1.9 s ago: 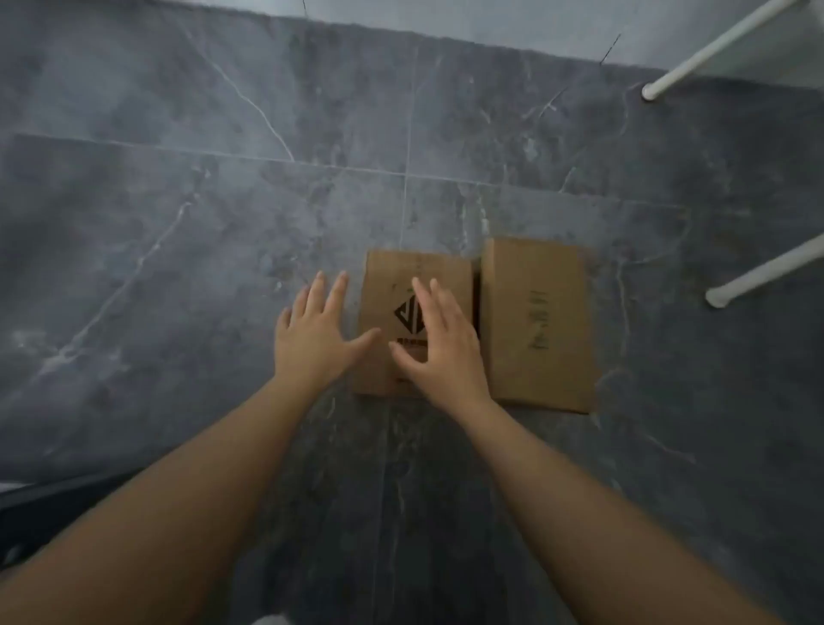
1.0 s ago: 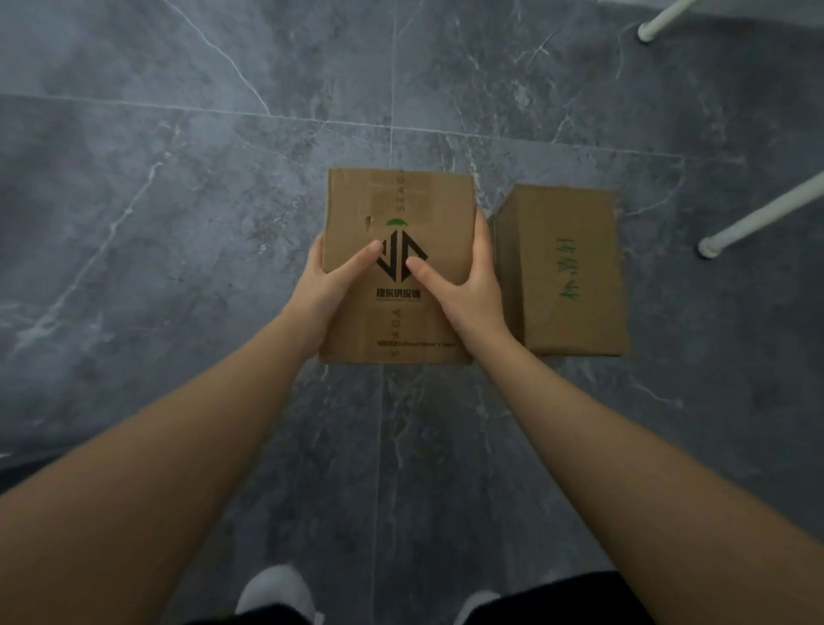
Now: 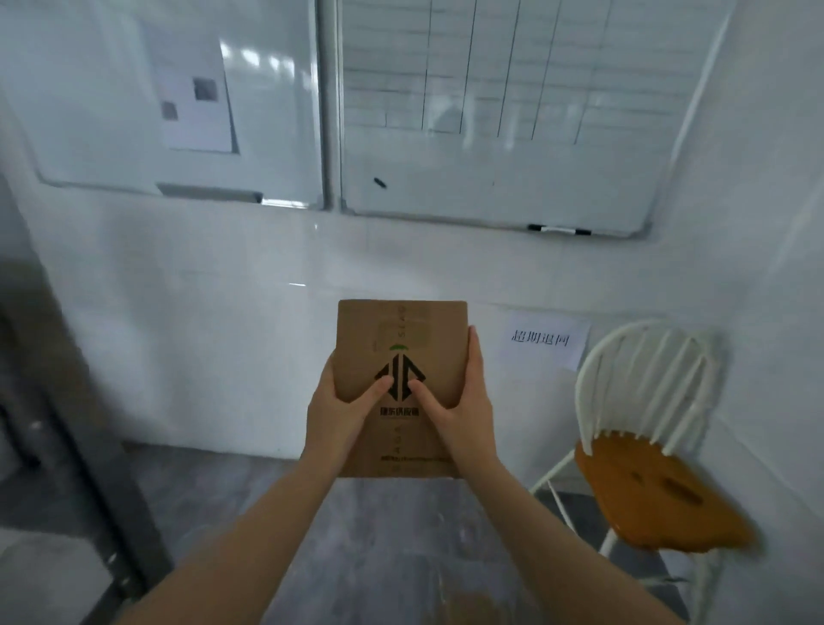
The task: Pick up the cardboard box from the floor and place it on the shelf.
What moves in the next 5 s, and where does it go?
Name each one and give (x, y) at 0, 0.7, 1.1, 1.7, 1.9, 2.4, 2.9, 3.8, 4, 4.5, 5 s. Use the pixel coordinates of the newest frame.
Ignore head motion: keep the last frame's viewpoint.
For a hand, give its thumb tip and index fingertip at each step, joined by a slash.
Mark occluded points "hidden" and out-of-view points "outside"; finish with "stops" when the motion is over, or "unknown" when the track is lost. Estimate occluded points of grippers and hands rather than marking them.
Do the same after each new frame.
cardboard box with black logo and green print: (400, 387) (556, 108) outside hidden hidden hidden hidden outside hidden hidden hidden
left hand: (389, 372)/(352, 343) (487, 75)/(383, 34) outside unknown
right hand: (409, 379)/(473, 324) (583, 101)/outside outside unknown

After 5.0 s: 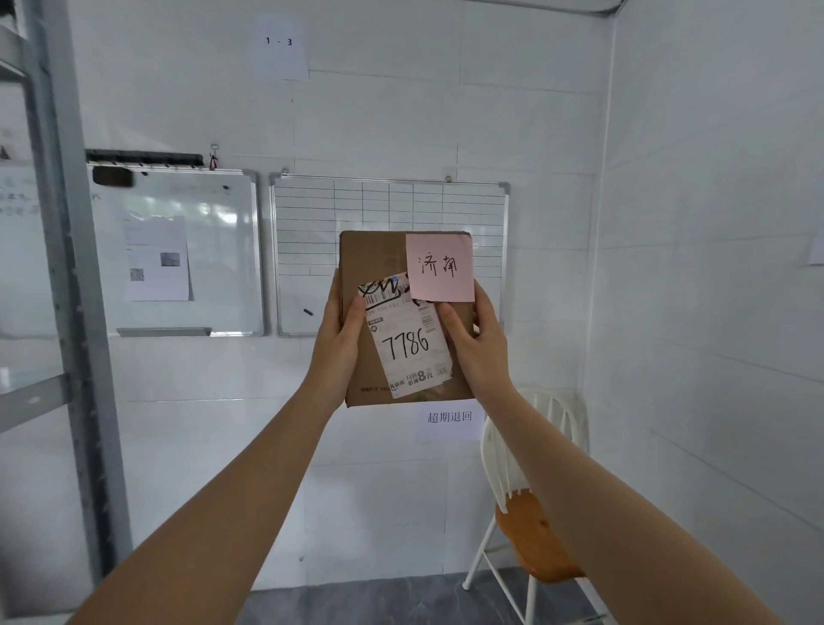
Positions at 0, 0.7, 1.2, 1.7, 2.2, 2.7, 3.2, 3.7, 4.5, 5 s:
cardboard box with black logo and green print: (407, 318) (331, 318) (246, 308) hidden hidden hidden hidden hidden hidden hidden
left hand: (362, 294)/(345, 271) (280, 292)/(259, 264) (159, 283)/(102, 246) unknown
right hand: (444, 303)/(462, 276) (367, 305)/(392, 275) (279, 290)/(291, 254) unknown

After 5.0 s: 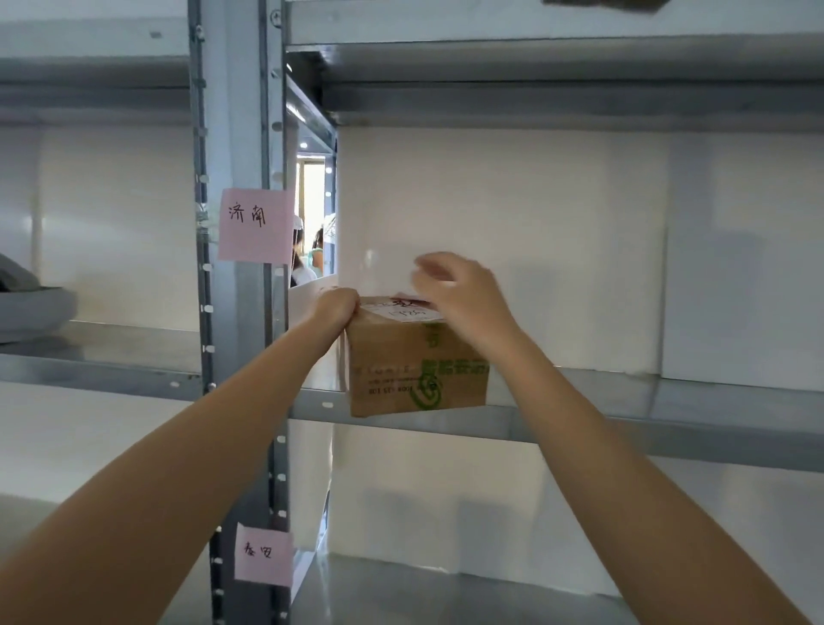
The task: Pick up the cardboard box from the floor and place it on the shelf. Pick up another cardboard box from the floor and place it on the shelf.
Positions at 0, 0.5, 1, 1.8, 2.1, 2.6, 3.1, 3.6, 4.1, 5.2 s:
left hand: (352, 304)/(360, 308) (380, 301)/(376, 313) (378, 349)/(377, 295) (493, 335)/(462, 252) (648, 363)/(614, 267) outside unknown
right hand: (411, 269)/(412, 258) (420, 350)/(410, 320) (464, 333)/(465, 305) (651, 352)/(701, 266) outside outside unknown

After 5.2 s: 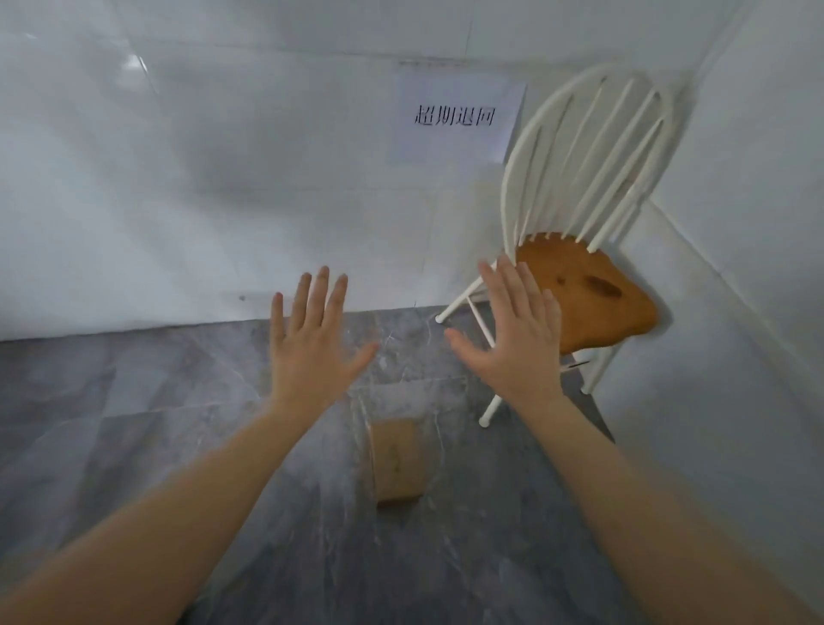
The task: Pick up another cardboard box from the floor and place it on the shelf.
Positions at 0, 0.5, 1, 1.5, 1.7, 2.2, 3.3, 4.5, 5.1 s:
long plain cardboard box with shipping label: (397, 460) (397, 460) (397, 463) (397, 449) (395, 414) (373, 122) hidden hidden hidden
left hand: (376, 337)/(338, 277) (363, 435)/(339, 404) (395, 449)/(373, 441) (394, 438)/(376, 427) (393, 406)/(371, 390) (366, 77)/(272, 13) unknown
right hand: (447, 322)/(484, 260) (398, 436)/(412, 402) (400, 454)/(416, 431) (394, 450)/(421, 423) (393, 420)/(424, 387) (357, 119)/(472, 4) unknown

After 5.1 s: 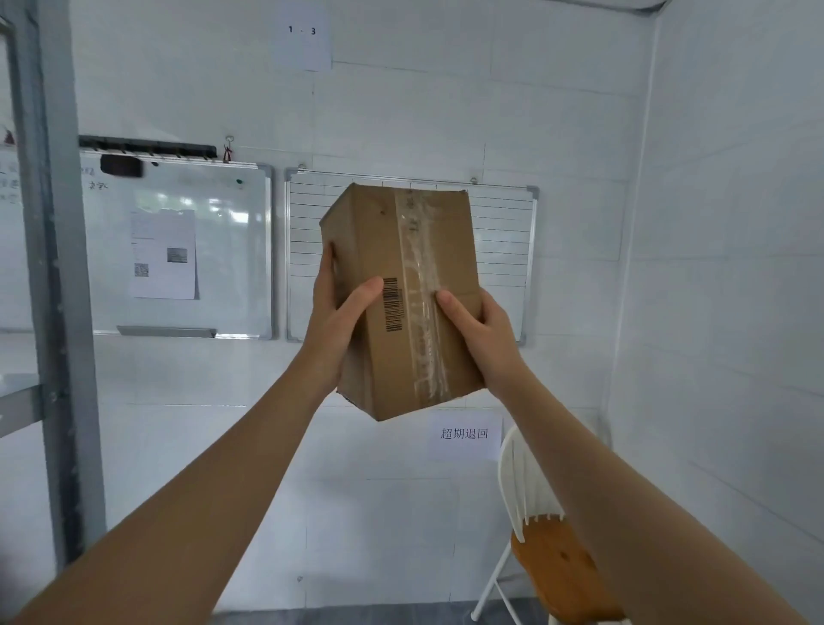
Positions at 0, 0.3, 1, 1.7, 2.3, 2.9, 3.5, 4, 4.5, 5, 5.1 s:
long plain cardboard box with shipping label: (403, 299) (417, 296) (414, 299) (422, 304) (423, 317) (387, 331) (351, 335) outside hidden hidden hidden
left hand: (383, 277)/(338, 238) (407, 291)/(355, 242) (410, 301)/(373, 279) (404, 306)/(359, 257) (411, 302)/(387, 280) (355, 296)/(356, 287) (306, 296)/(310, 296) outside unknown
right hand: (434, 295)/(445, 283) (434, 296)/(455, 277) (433, 309)/(475, 267) (475, 304)/(478, 304) (436, 319)/(463, 291) (406, 329)/(424, 295) (404, 312)/(388, 292) (79, 365)/(60, 307) unknown

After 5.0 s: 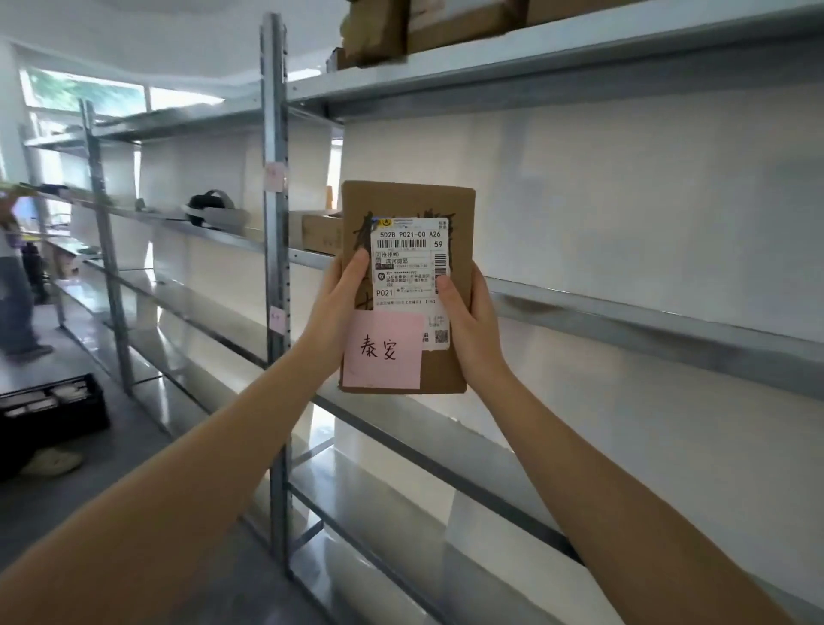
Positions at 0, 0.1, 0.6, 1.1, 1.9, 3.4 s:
long plain cardboard box with shipping label: (406, 287) (361, 287) (254, 303) (268, 322) (318, 349) (324, 356)
left hand: (368, 254)/(374, 254) (317, 254)/(329, 256) (216, 276)/(228, 281) (245, 301)/(252, 302) (312, 329)/(318, 338) (310, 351)/(322, 340)
right hand: (436, 277)/(444, 256) (390, 273)/(401, 252) (275, 286)/(284, 273) (282, 309)/(293, 303) (332, 336)/(337, 339) (342, 368)/(347, 351)

